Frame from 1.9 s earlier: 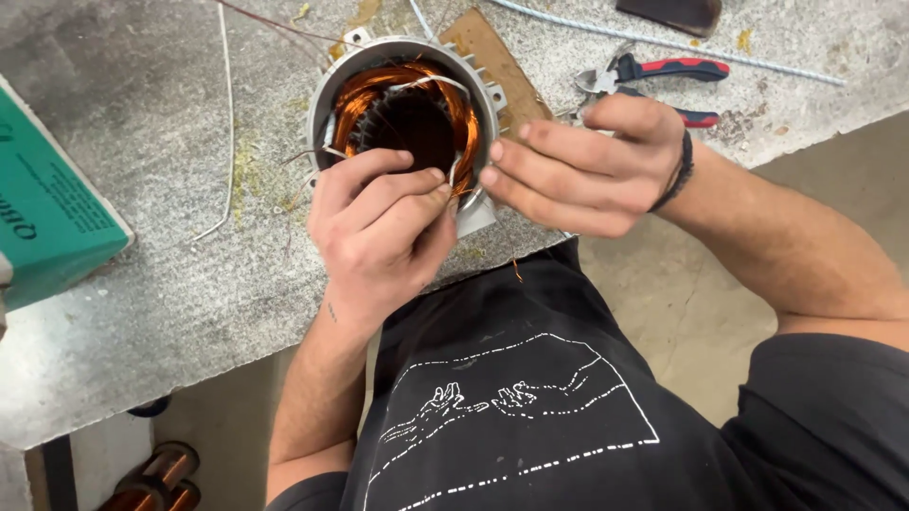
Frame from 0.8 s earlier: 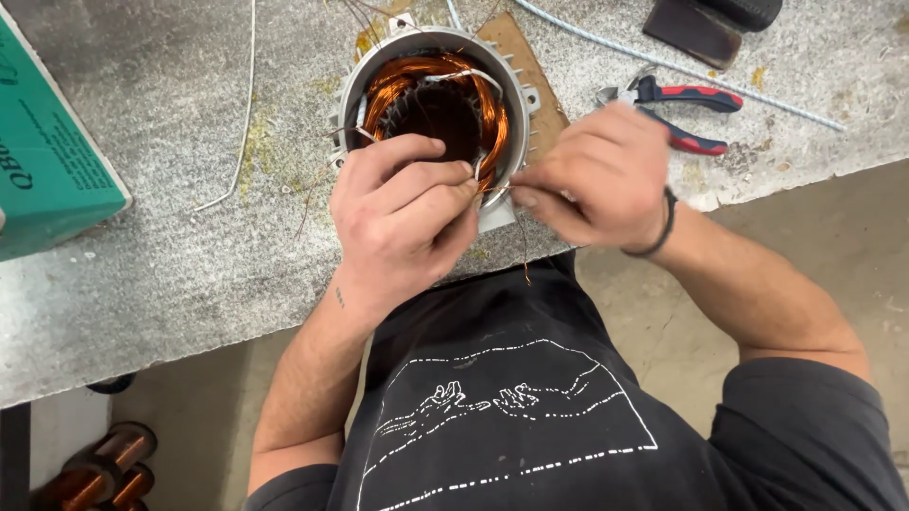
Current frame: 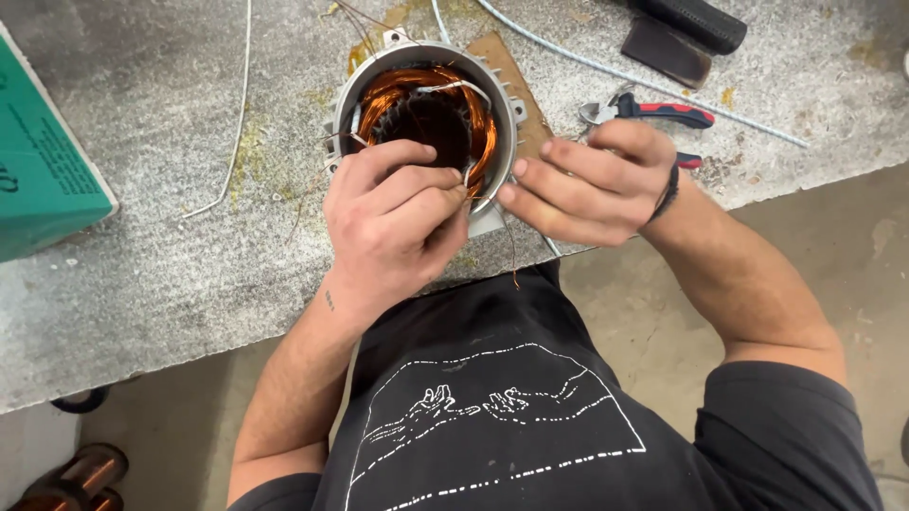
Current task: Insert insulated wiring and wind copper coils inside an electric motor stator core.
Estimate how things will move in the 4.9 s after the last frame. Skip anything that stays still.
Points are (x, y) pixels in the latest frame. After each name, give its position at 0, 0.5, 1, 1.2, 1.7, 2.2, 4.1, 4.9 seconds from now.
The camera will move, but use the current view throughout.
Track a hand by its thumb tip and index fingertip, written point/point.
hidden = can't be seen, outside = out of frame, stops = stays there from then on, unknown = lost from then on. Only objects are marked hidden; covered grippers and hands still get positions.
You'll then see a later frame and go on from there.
motor stator with copper windings: (425, 131) (425, 131) (425, 131) (425, 131) (425, 131) (425, 131) (425, 131) (434, 148)
red and blue side cutters: (643, 116) (643, 116) (628, 114) (623, 121) (692, 136) (554, 113) (566, 37) (566, 37)
left hand: (462, 197)/(456, 196) (463, 196)/(461, 197) (491, 198)/(499, 176) (498, 195)/(509, 168) (491, 188)/(510, 173) (456, 144)/(466, 120) (10, 277)/(35, 277) (296, 146)/(361, 71)
right hand: (527, 186)/(505, 191) (578, 207)/(600, 204) (629, 131)/(646, 101) (607, 148)/(634, 88) (693, 139)/(690, 102) (583, 111)/(558, 65) (531, 140)/(538, 111) (474, 262)/(497, 184)

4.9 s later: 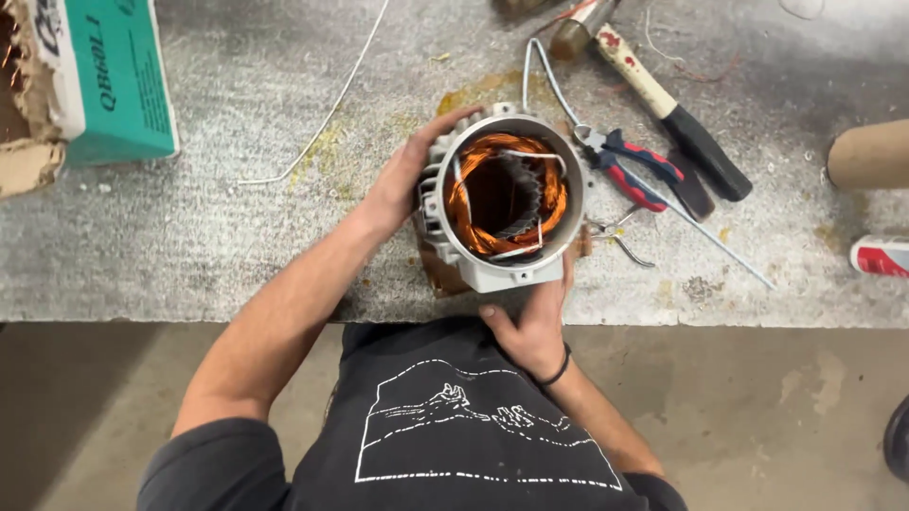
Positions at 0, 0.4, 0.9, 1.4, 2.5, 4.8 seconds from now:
motor stator with copper windings: (504, 196) (501, 200) (478, 245) stops
red and blue side cutters: (628, 165) (628, 165) (628, 165) (628, 165) (664, 139) outside
brown cardboard pad: (452, 270) (480, 284) (490, 284) stops
left hand: (416, 146)/(470, 114) (411, 253)/(406, 168) (467, 251)/(470, 207) (714, 168)/(614, 132) outside unknown
right hand: (486, 308)/(534, 245) (537, 229)/(558, 172) (591, 230)/(606, 195) (635, 204)/(655, 179) (649, 151)/(675, 107) (898, 80)/outside

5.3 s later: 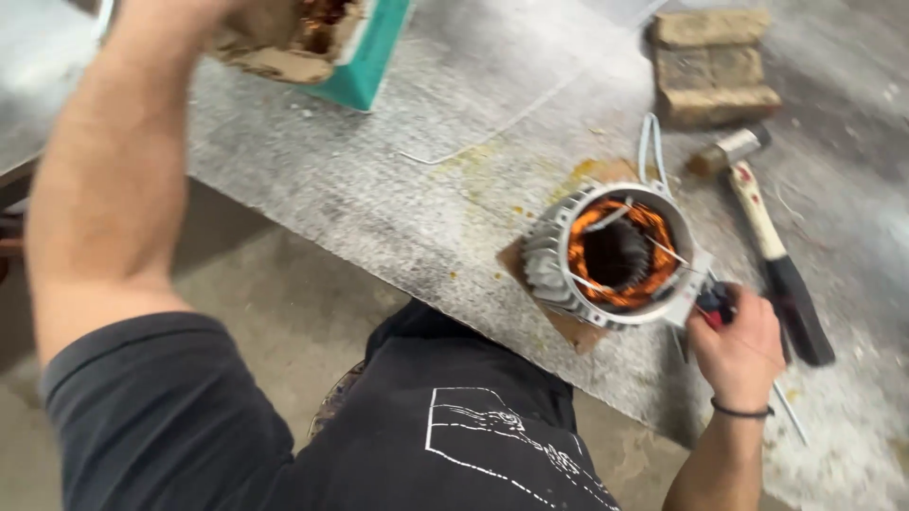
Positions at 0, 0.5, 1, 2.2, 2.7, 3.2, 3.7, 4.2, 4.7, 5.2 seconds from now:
red and blue side cutters: (714, 304) (696, 304) (736, 309) stops
right hand: (690, 310)/(719, 296) (690, 325)/(710, 313) (648, 322)/(671, 302) outside (667, 283)/(687, 264) (672, 281)/(692, 272) (672, 358)/(685, 351) (620, 368)/(637, 363) (638, 359)/(655, 354) (687, 376)/(702, 376)

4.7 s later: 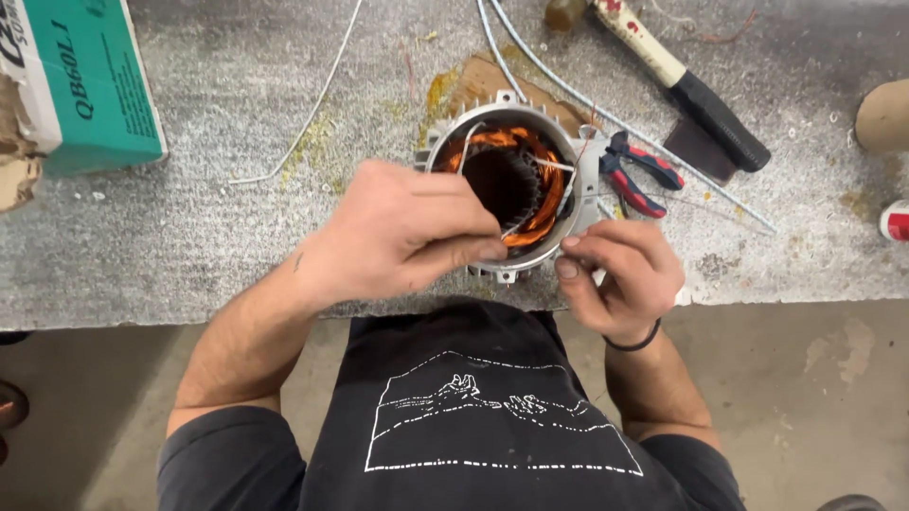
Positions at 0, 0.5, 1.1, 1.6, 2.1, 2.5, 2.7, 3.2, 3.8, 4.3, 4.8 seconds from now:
left hand: (499, 260)/(488, 240) (369, 241)/(363, 237) (457, 227)/(478, 205) (365, 288)/(380, 298) (297, 279)/(305, 291) (464, 284)/(498, 265) (476, 280)/(501, 265) (371, 210)/(375, 195) (385, 121)/(395, 112) (458, 227)/(456, 217) (137, 214)/(144, 208)
right hand: (562, 250)/(575, 239) (626, 235)/(641, 228) (567, 247)/(574, 241) (569, 244)/(574, 235) (550, 273)/(544, 264) (511, 331)/(509, 313) (559, 301)/(557, 294) (628, 246)/(619, 231) (607, 227)/(609, 227) (599, 208)/(602, 209) (629, 219)/(633, 221)

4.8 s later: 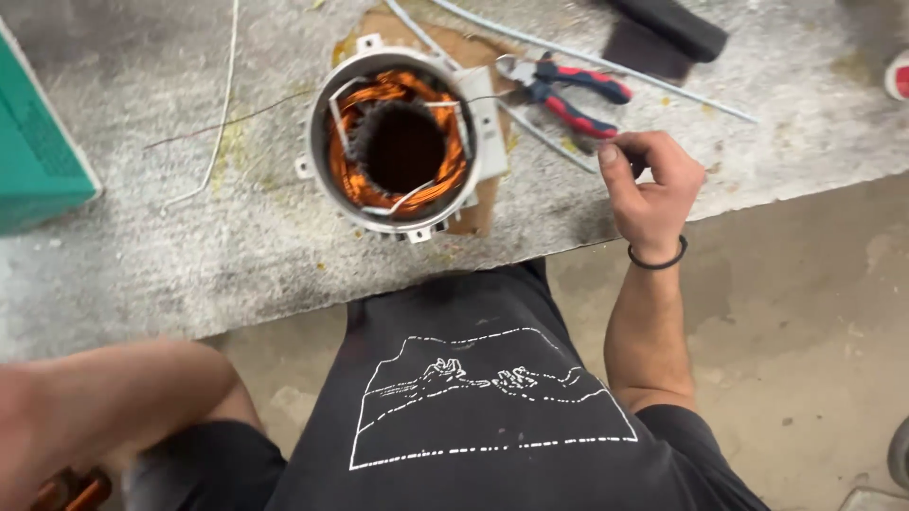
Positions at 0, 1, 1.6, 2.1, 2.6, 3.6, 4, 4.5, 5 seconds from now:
red and blue side cutters: (561, 89) (561, 89) (561, 89) (561, 89) (561, 89) (561, 89) (561, 89) (561, 89) (618, 67)
long white insulation sleeve: (230, 74) (151, 157) (139, 180) (208, 408) (229, 327) (301, 369) (233, 349) (235, 265) (362, 140)
left hand: (54, 286)/(58, 279) (170, 233)/(168, 231) (325, 249)/(318, 225) (384, 230)/(386, 215) (366, 223)/(363, 209) (390, 201)/(380, 190) (355, 226)/(344, 209) (318, 286)/(326, 278) (320, 299)/(302, 297)
right hand: (608, 147)/(615, 147) (670, 224)/(708, 189) (600, 221)/(623, 186) (584, 215)/(592, 194) (583, 227)/(591, 210) (571, 228)/(576, 219) (593, 231)/(595, 223) (664, 140)/(672, 135) (611, 106)/(647, 27)

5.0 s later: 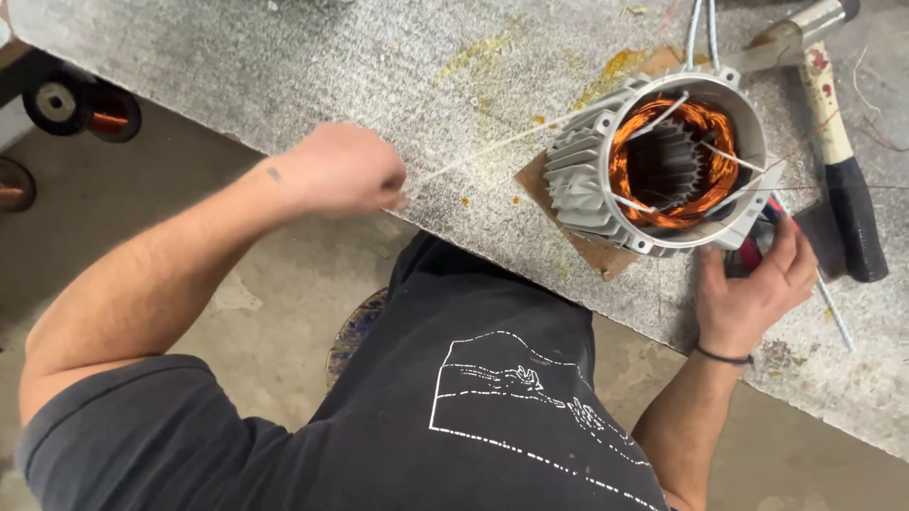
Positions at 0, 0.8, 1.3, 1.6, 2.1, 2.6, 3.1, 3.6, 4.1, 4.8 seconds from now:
red and blue side cutters: (764, 234) (703, 447) (500, 268) (497, 273) (501, 275) (509, 270) (510, 271) (501, 260) (447, 196) (426, 203)
long white insulation sleeve: (547, 125) (576, 87) (554, 133) (553, 144) (548, 144) (546, 144) (541, 143) (584, 82) (584, 82) (596, 17)
short white sleeve piece: hidden hidden hidden hidden hidden hidden hidden (419, 295) (377, 200) hidden
left hand: (400, 207)/(380, 193) (434, 249)/(448, 210) (428, 275)/(448, 275) (435, 280)/(449, 283) (435, 281)/(448, 287) (422, 264)/(448, 282) (426, 270)/(440, 290) (425, 264)/(436, 276) (375, 204)/(377, 194) (461, 57)/(441, 64)
right hand: (707, 253)/(777, 225) (732, 433)/(716, 399) (507, 286)/(490, 242) (505, 292)/(472, 239) (500, 287)/(479, 250) (510, 287)/(490, 257) (504, 287)/(486, 260) (493, 273)/(482, 247) (434, 225)/(446, 164) (525, 302)/(530, 296)

